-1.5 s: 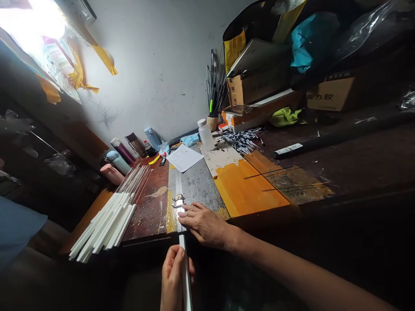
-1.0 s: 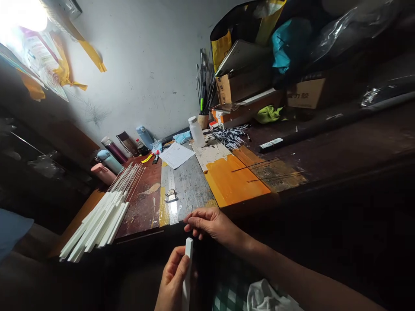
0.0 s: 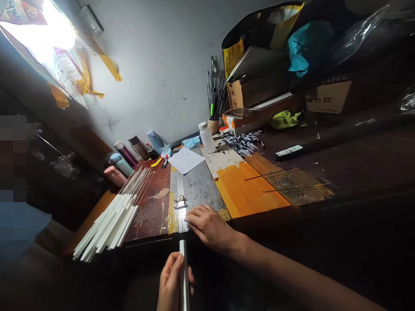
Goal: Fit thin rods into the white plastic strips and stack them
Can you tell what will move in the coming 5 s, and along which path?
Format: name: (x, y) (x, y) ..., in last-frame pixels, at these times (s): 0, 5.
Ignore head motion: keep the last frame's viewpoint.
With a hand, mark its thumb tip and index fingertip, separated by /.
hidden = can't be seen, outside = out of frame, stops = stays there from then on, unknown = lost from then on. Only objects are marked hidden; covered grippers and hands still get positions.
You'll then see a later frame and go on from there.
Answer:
white plastic strip with thin rods: (184, 275) outside
left hand: (182, 252)/(185, 265) outside
right hand: (190, 224)/(184, 225) outside

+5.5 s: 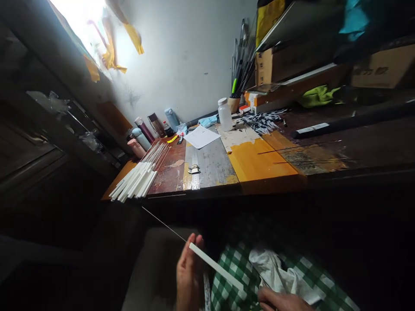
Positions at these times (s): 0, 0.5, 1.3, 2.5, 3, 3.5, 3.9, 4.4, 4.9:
white plastic strip with thin rods: (216, 266) (203, 269) outside hidden hidden hidden hidden hidden hidden
white plastic strip with thin rods: hidden hidden hidden (191, 213) (284, 237) (344, 228) (344, 209) (344, 206) (348, 210)
left hand: (194, 249)/(196, 238) (177, 251)/(178, 239) (173, 302)/(172, 304) (197, 213)/(193, 207) (276, 225)/(268, 219) (326, 204)/(322, 210) (324, 188)/(323, 198) (324, 183)/(335, 198) (332, 190)/(339, 200)

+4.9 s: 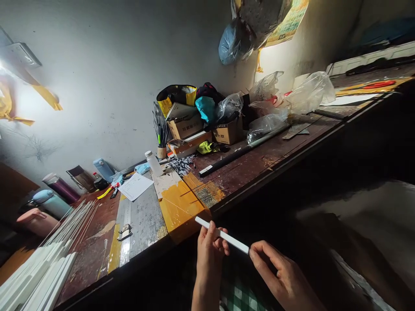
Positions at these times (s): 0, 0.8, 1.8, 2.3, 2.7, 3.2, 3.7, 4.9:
white plastic strip with thin rods: (222, 234) (221, 235) (218, 234) (211, 240) (203, 249) (229, 282) (226, 280) (223, 247)
left hand: (212, 221)/(216, 228) (212, 225)/(214, 226) (207, 223)/(212, 228) (201, 228)/(204, 229) (200, 237)/(205, 234) (229, 276)/(238, 283) (231, 279)/(229, 271) (211, 235)/(215, 238)
right hand: (251, 251)/(252, 262) (249, 253)/(250, 261) (245, 254)/(245, 259) (252, 268)/(256, 287) unknown

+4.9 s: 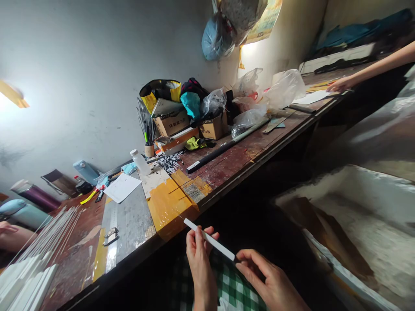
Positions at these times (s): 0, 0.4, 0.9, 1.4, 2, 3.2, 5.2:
white plastic strip with thin rods: (209, 239) (205, 228) (205, 229) (206, 229) (206, 228) (205, 228) (199, 255)
left hand: (198, 229)/(202, 231) (195, 217)/(199, 222) (195, 215)/(198, 219) (195, 215)/(198, 219) (195, 212)/(198, 218) (194, 213)/(197, 219) (197, 234)/(207, 235)
right hand: (239, 262)/(238, 265) (238, 247)/(235, 253) (238, 247)/(235, 251) (238, 245)/(235, 252) (238, 245)/(235, 249) (235, 245)/(232, 247) (253, 257)/(245, 261)

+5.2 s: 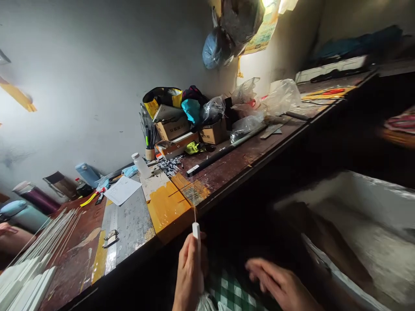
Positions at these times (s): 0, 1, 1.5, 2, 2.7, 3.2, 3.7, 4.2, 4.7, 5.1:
white plastic strip with thin rods: (198, 256) (214, 268) (186, 266) (197, 285) (211, 285) (213, 289) (204, 249) (206, 233) stops
left hand: (195, 235)/(206, 237) (222, 265)/(220, 261) (175, 264)/(176, 254) (197, 256)/(204, 264) (212, 278)/(216, 287) (215, 283)/(218, 289) (192, 234)/(193, 233) (192, 221)/(194, 219) stops
right hand: (250, 258)/(242, 262) (230, 231)/(232, 239) (236, 246)/(230, 246) (223, 233)/(212, 228) (221, 210)/(221, 217) (222, 197)/(222, 203) (221, 257)/(219, 259) (234, 248)/(233, 256) (238, 249)/(236, 257) (236, 246)/(234, 256)

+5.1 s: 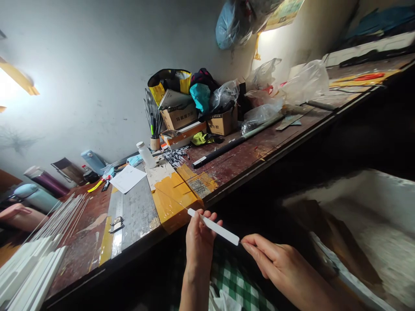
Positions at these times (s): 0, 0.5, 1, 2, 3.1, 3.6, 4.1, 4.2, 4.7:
white plastic strip with thin rods: (213, 226) (212, 224) (210, 229) (210, 229) (209, 235) (206, 248) (197, 251) (205, 264) (213, 263)
left hand: (198, 212)/(202, 211) (202, 212)/(204, 214) (197, 214)/(201, 215) (195, 215)/(199, 212) (194, 219)/(198, 218) (190, 226)/(195, 221) (193, 227)/(203, 222) (202, 235)/(216, 236) (218, 259)/(221, 263)
right hand: (246, 244)/(243, 253) (244, 244)/(242, 251) (243, 252)/(244, 268) (239, 248)/(242, 264) (238, 257)/(242, 277) unknown

